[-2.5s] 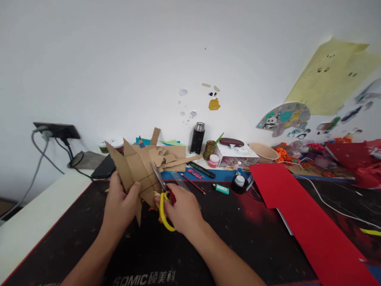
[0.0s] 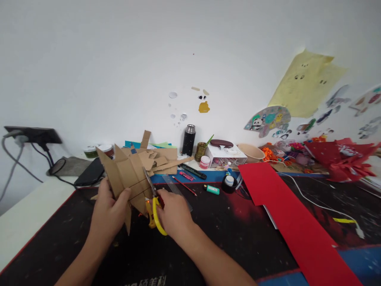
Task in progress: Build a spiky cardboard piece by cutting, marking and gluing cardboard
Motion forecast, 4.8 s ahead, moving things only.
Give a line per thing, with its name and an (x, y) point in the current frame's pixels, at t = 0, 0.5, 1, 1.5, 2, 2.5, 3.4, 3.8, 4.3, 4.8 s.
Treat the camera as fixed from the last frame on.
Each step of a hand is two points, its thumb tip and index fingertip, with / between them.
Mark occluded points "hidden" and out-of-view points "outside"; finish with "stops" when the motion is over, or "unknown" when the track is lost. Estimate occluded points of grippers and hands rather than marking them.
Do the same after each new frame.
spiky cardboard cutout: (127, 180) (128, 179) (128, 180) (127, 178) (144, 185) (149, 189) (144, 186) (148, 188) (143, 185) (148, 188)
scissors with yellow and red handles: (155, 195) (155, 195) (155, 195) (162, 190) (173, 179) (173, 179) (167, 187) (170, 183) (166, 186) (170, 183)
left hand: (131, 184)/(123, 175) (130, 184)/(123, 177) (131, 185)/(123, 175) (130, 183)/(123, 175) (143, 187)/(142, 172) (148, 191)/(148, 174) (143, 186)/(141, 172) (147, 189)/(144, 174) (143, 185)/(141, 174) unknown
right hand: (154, 205)/(155, 199) (155, 207)/(154, 200) (154, 206)/(154, 199) (150, 194)/(155, 193) (165, 179)/(168, 190) (167, 178)/(168, 192) (160, 183)/(162, 197) (165, 179)/(165, 195) (158, 184)/(161, 197) (164, 180)/(164, 194)

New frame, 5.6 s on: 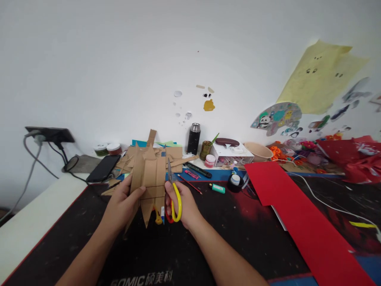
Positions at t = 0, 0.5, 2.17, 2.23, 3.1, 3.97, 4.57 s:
spiky cardboard cutout: (149, 182) (150, 182) (127, 178) (127, 177) (151, 184) (152, 186) (149, 183)
scissors with yellow and red handles: (171, 182) (170, 183) hidden hidden (81, 237) stops
left hand: (148, 183)/(147, 171) (149, 183)/(147, 172) (114, 183)/(129, 164) (114, 182)/(128, 164) (150, 184)/(149, 173) (151, 186)/(151, 176) unknown

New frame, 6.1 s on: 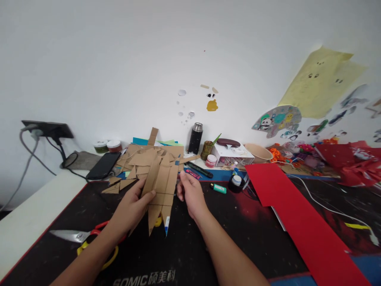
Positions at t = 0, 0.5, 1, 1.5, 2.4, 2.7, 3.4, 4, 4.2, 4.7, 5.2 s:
spiky cardboard cutout: (161, 188) (159, 201) (149, 214) (150, 220) stops
right hand: (180, 170)/(178, 183) (171, 175)/(178, 191) (161, 184)/(166, 196) (161, 184)/(161, 191) (161, 185)/(162, 190) (163, 184)/(165, 188) (162, 185)/(165, 189) (162, 184)/(165, 189) (163, 183)/(164, 189) (163, 183)/(160, 188) (164, 183)/(163, 190)

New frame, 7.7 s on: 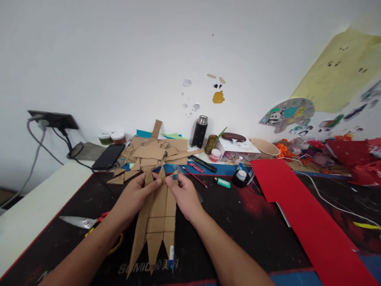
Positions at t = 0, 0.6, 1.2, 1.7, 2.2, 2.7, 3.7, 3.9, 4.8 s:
spiky cardboard cutout: (157, 214) (162, 206) (161, 182) (162, 181) (168, 175) (165, 172) (162, 173) (162, 173) (153, 170)
left hand: (166, 179)/(161, 182) (167, 179)/(167, 176) (166, 178)/(165, 176) (165, 177)/(164, 174) (166, 178)/(161, 183) (164, 177)/(161, 180) (164, 175)/(158, 185) (163, 176)/(158, 185) (154, 170)/(153, 171)
right hand: (165, 177)/(165, 183) (170, 174)/(172, 178) (168, 174)/(164, 174) (163, 179)/(159, 178) (170, 173)/(166, 175) (164, 179)/(162, 179) (166, 177)/(161, 180) (165, 177)/(161, 181) (162, 179)/(167, 193)

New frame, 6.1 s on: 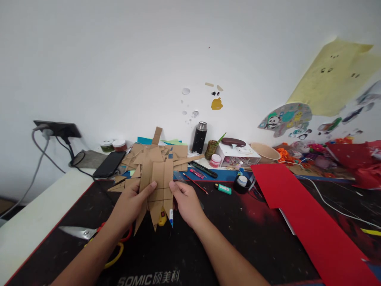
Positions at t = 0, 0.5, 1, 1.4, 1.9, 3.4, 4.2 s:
left hand: (160, 181)/(158, 182) (161, 182)/(158, 184) (165, 187)/(163, 183) (162, 184)/(160, 183) (164, 184)/(162, 183) (162, 188)/(165, 186) (162, 188)/(165, 185)
right hand: (170, 180)/(170, 196) (177, 176)/(171, 194) (176, 176)/(173, 191) (176, 176)/(171, 190) (174, 176)/(165, 191) (170, 183)/(165, 195) (169, 184)/(168, 195)

